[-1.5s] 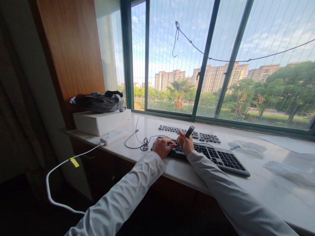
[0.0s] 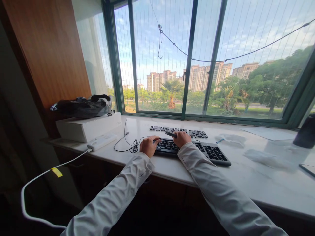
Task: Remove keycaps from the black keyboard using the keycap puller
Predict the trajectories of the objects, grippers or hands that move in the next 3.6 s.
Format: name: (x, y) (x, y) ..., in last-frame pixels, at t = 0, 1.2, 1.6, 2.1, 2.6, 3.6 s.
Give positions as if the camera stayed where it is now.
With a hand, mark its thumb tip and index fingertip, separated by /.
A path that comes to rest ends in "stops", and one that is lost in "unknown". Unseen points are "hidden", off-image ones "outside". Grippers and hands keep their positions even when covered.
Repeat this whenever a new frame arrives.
black-handled keycap puller: (171, 134) (176, 132) (176, 133) (175, 133) (175, 133) (177, 128)
left hand: (161, 140)/(160, 138) (166, 132)/(165, 133) (167, 132)/(164, 132) (168, 132)/(165, 132) (168, 128)/(167, 128) (161, 146)/(163, 146)
right hand: (173, 137)/(174, 137) (181, 137)/(181, 136) (180, 136)/(180, 136) (179, 136)/(180, 136) (180, 136)/(180, 136) (171, 127)/(170, 133)

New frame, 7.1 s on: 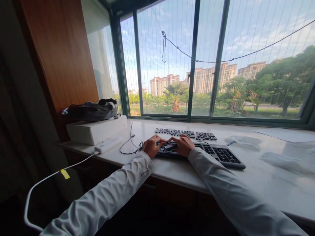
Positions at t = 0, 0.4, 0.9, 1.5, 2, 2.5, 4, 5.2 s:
black-handled keycap puller: (171, 146) (174, 144) (175, 142) (177, 139) (188, 133) (187, 134) (188, 133) (173, 130)
black keycap: (164, 143) (165, 143) (166, 144) (167, 143) (165, 133) hidden hidden hidden
left hand: (166, 142)/(165, 141) (167, 142)/(165, 142) (168, 144)/(166, 142) (168, 144)/(168, 141) (166, 133)/(166, 132) (170, 134)/(169, 135) (165, 146)/(165, 147) (165, 147)/(165, 147)
right hand: (175, 147)/(169, 141) (173, 145)/(170, 141) (169, 145)/(170, 142) (174, 140)/(174, 140) (192, 136)/(193, 137) (192, 136)/(193, 139) (190, 137)/(191, 138) (166, 132)/(169, 136)

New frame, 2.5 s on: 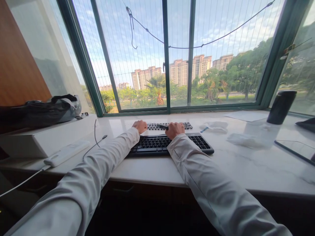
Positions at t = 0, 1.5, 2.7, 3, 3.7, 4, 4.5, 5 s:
black-handled keycap puller: (163, 127) (164, 126) (146, 125) (146, 125) (139, 129) (140, 129) (143, 128) (140, 129)
black keycap: hidden hidden hidden hidden hidden hidden (135, 145) (130, 138)
left hand: (147, 129)/(147, 130) (137, 144)/(139, 144) (137, 145)/(139, 145) (138, 145)/(139, 144) (138, 146)/(138, 145) (138, 146)/(139, 145) (138, 146)/(138, 144) (128, 136)/(130, 136)
right hand: (168, 128)/(169, 131) (166, 129)/(167, 130) (139, 127)/(142, 132) (138, 127)/(141, 133) (130, 129)/(137, 139) (131, 130)/(137, 140) (131, 130)/(139, 139) (134, 131)/(137, 136)

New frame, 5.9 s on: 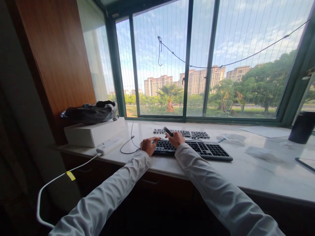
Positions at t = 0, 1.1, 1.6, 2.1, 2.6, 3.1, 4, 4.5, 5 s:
black-handled keycap puller: (169, 132) (185, 135) (185, 136) (185, 135) (187, 135) (188, 135) (192, 130) (174, 127) (171, 130)
black keycap: (159, 139) (163, 130) hidden hidden hidden hidden hidden hidden hidden
left hand: (160, 139)/(160, 138) (164, 131)/(163, 130) (166, 134)/(165, 134) (164, 133)/(162, 132) (147, 141)/(149, 140) (148, 142)/(149, 142) (162, 147)/(163, 148) stops
right hand: (166, 134)/(166, 137) (190, 138)/(191, 138) (190, 139)/(191, 138) (190, 138)/(191, 139) (191, 138)/(191, 139) (191, 137)/(191, 138) (187, 129)/(188, 136) (168, 124)/(168, 131) (164, 130)/(167, 136)

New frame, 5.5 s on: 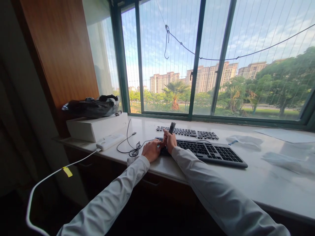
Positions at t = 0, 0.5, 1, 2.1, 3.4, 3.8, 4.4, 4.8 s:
black-handled keycap puller: (171, 129) (170, 131) (172, 131) (160, 139) (173, 134) stops
black keycap: hidden hidden (162, 147) (154, 140) (160, 127) hidden hidden hidden
left hand: (163, 146)/(165, 145) (164, 147)/(164, 146) (163, 146)/(163, 145) (157, 141)/(157, 139) (162, 127)/(161, 126) (166, 131)/(166, 130) stops
right hand: (163, 129)/(168, 136) (161, 134)/(166, 140) (162, 132)/(167, 139) (159, 141)/(161, 141) (177, 139)/(179, 138) stops

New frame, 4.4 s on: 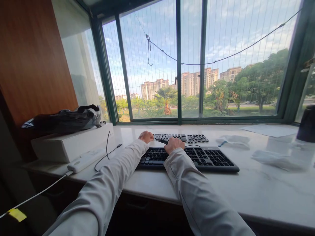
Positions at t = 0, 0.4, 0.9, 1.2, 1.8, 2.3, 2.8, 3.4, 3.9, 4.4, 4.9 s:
black-handled keycap puller: (163, 142) (163, 141) (163, 137) (163, 135) (165, 133) (159, 135) stops
left hand: (153, 139)/(154, 139) (154, 140)/(155, 139) (156, 133)/(155, 133) (155, 143)/(155, 142) (147, 155)/(149, 155) (146, 156)/(148, 156) stops

